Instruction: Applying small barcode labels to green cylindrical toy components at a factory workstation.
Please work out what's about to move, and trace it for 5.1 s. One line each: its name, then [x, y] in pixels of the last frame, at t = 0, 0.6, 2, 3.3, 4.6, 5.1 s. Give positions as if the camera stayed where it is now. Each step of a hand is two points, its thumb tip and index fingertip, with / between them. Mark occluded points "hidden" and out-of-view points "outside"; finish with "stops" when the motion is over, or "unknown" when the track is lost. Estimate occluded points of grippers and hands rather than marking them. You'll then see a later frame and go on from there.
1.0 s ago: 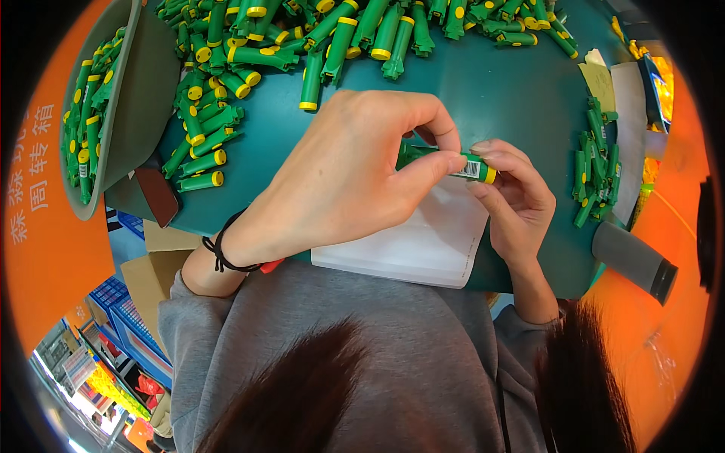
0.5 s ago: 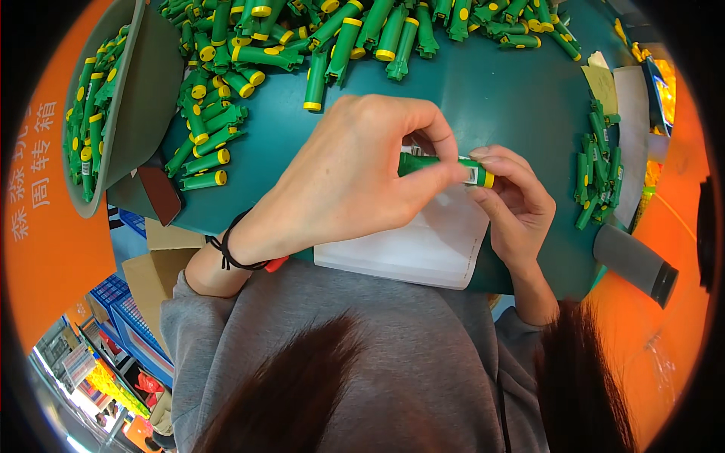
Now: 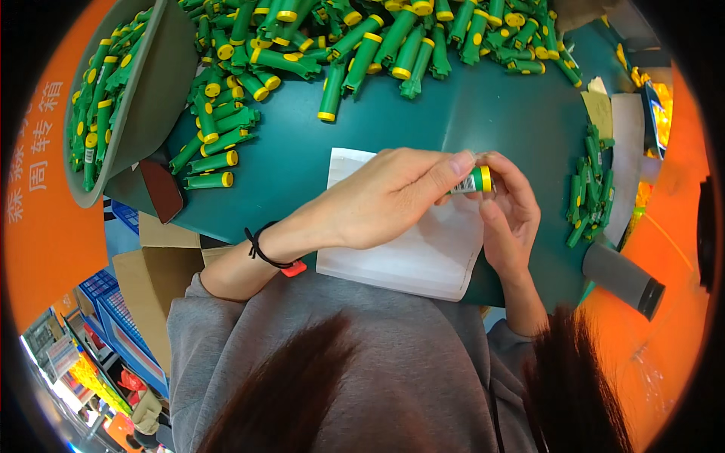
green toy cylinder with yellow cap: [455, 181] hidden hidden [110, 66] stops
left hand: [467, 166]/[457, 199] [154, 22]/[148, 3] [393, 168]/[395, 158] [453, 189]/[454, 179] [100, 20]/[98, 20] [416, 178]/[424, 163]
right hand: [477, 208]/[486, 155] [461, 191]/[465, 182] [532, 89]/[536, 79] [459, 215]/[474, 172] [474, 200]/[483, 184] [469, 179]/[465, 177]

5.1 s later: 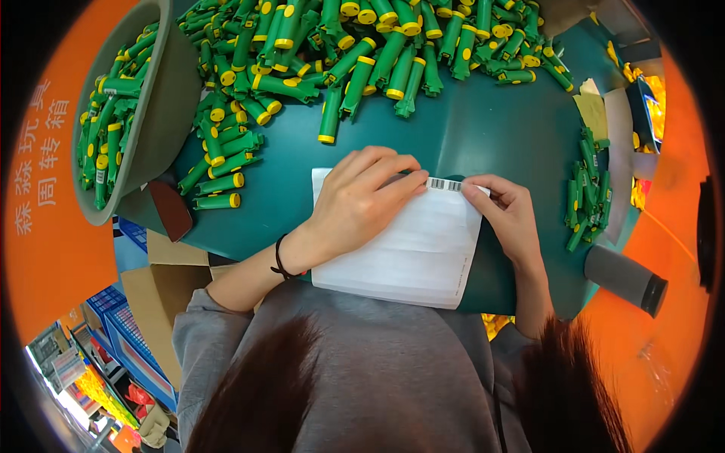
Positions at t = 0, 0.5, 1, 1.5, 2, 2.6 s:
green toy cylinder with yellow cap: [515, 77] [515, 77] [499, 90] [463, 173] [453, 210] [450, 212]
small barcode label: [424, 184] [418, 180] [407, 163] [451, 186] [465, 210] hidden
left hand: [413, 192]/[419, 177] [403, 184]/[407, 175] [392, 165]/[393, 150] [429, 181]/[431, 172] [454, 203]/[452, 195] [463, 219]/[467, 203]
right hand: [465, 190]/[461, 189] [491, 148]/[489, 134] [519, 102]/[522, 90] [483, 191]/[493, 160] [465, 226]/[474, 191] [465, 231]/[475, 194]

